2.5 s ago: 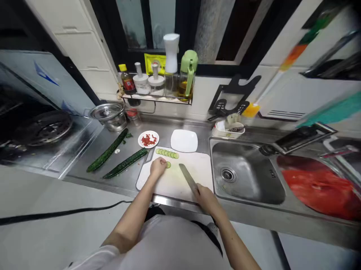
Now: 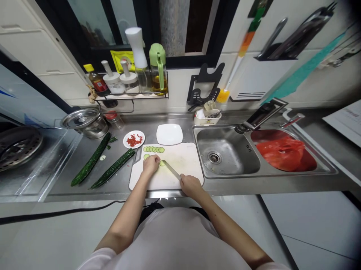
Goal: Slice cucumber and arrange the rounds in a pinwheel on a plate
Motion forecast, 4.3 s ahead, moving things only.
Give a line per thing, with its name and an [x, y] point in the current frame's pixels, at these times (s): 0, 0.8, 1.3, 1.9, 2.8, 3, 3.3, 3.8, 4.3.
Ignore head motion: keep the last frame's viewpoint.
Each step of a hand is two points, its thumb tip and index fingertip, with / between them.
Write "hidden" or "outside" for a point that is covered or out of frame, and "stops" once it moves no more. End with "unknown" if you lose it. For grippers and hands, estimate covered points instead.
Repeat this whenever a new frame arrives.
kitchen knife: [173, 171] [170, 169] [172, 172] [171, 170] [172, 171] [171, 170] [171, 171] [185, 167] [182, 167]
cucumber slice: [161, 163] [162, 162] [163, 162] [163, 163] [164, 163] [163, 163] [163, 164] [164, 163] [148, 158]
left hand: [157, 160]/[159, 161] [157, 161]/[160, 161] [159, 162]/[159, 161] [159, 162]/[161, 161] [158, 162]/[161, 162] [158, 163]/[161, 162] [159, 162]/[161, 162] [160, 162]/[161, 162] [146, 159]/[145, 159]
right hand: [182, 179]/[182, 180] [181, 180]/[178, 179] [184, 183]/[181, 181] [181, 181]/[179, 181] [182, 181]/[179, 181] [182, 181]/[179, 181] [182, 181]/[179, 180] [192, 177]/[192, 179] [189, 176]/[189, 178]

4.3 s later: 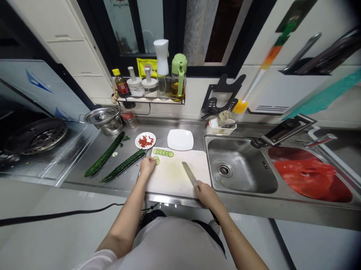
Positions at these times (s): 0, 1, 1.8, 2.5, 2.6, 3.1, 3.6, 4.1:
kitchen knife: [191, 175] [191, 175] [191, 175] [183, 178] [183, 178] [182, 177] [182, 176] [180, 175]
cucumber slice: [171, 154] [171, 154] [172, 158] [171, 167] stops
left hand: [155, 162]/[154, 161] [168, 155]/[168, 152] [168, 157]/[169, 155] [167, 164]/[170, 163] stops
right hand: [197, 186]/[197, 188] [198, 186]/[197, 187] [198, 186]/[197, 187] [194, 189]/[191, 189] [192, 189]/[190, 189] [192, 188]/[190, 188] [193, 187]/[190, 186] [191, 184]/[187, 183]

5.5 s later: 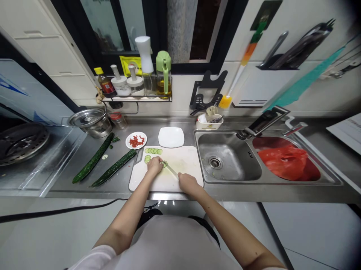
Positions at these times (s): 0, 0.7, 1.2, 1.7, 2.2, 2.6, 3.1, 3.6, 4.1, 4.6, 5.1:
kitchen knife: [173, 171] [174, 172] [177, 174] [182, 171] [182, 172] [182, 171] [184, 172] [184, 172] [177, 175] [175, 176] [174, 175]
cucumber slice: [165, 164] [165, 164] [166, 166] [156, 164] [147, 163] hidden hidden hidden [146, 163] stops
cucumber slice: [160, 151] [160, 151] [160, 151] [160, 151] [160, 151] [160, 151] [160, 152] [162, 156] [165, 166] stops
right hand: [183, 180]/[179, 179] [184, 182]/[181, 181] [186, 183]/[185, 183] [190, 180]/[189, 181] [191, 181]/[190, 182] [191, 181]/[190, 182] [192, 182]/[192, 183] [192, 182]/[191, 183] [186, 185]/[185, 186] [185, 186]/[183, 187] [184, 187]/[182, 185]

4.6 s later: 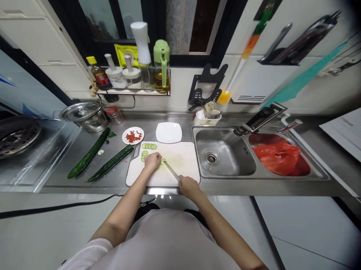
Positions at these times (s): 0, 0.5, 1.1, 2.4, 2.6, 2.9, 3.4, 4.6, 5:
kitchen knife: [173, 171] [171, 170] [172, 171] [172, 171] [172, 171] [172, 171] [178, 173] [179, 169] [181, 170]
left hand: [159, 158]/[161, 158] [159, 159]/[160, 158] [159, 159]/[160, 158] [159, 160]/[163, 160] [159, 160]/[163, 160] [159, 161]/[162, 160] [160, 161]/[160, 161] [147, 153]/[147, 150] [153, 148]/[153, 145]
right hand: [182, 181]/[180, 182] [181, 182]/[179, 180] [181, 182]/[180, 181] [181, 182]/[179, 180] [181, 181]/[179, 180] [182, 182]/[179, 181] [187, 182]/[187, 184] stops

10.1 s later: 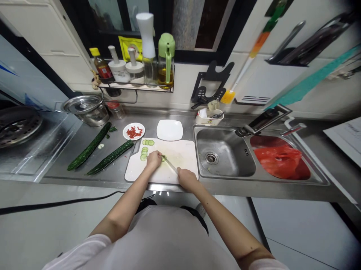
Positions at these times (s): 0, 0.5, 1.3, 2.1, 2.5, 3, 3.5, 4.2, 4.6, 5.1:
kitchen knife: [171, 166] [172, 166] [175, 168] [181, 162] [180, 160] [178, 160] [178, 160] [178, 160] [179, 161] [173, 169]
cucumber slice: [164, 158] [164, 158] [163, 159] [159, 162] [145, 159] stops
cucumber slice: [152, 143] [152, 143] [152, 143] [152, 143] [152, 143] [152, 143] [152, 142] [159, 157] [162, 162] [161, 161]
left hand: [160, 158]/[162, 156] [160, 158]/[162, 156] [159, 158]/[162, 156] [158, 162]/[157, 161] [144, 159]/[143, 159] [140, 158]/[141, 157] [151, 143]/[150, 138] [158, 153]/[161, 154] [163, 158]/[167, 158] [162, 163]/[160, 159]
right hand: [182, 175]/[179, 173] [182, 175]/[179, 173] [183, 177]/[183, 177] [187, 172]/[187, 170] [186, 169]/[186, 169] [185, 170]/[185, 169] [185, 170]/[184, 170] [185, 171]/[184, 169] [185, 171]/[184, 169] [183, 178]/[181, 177]

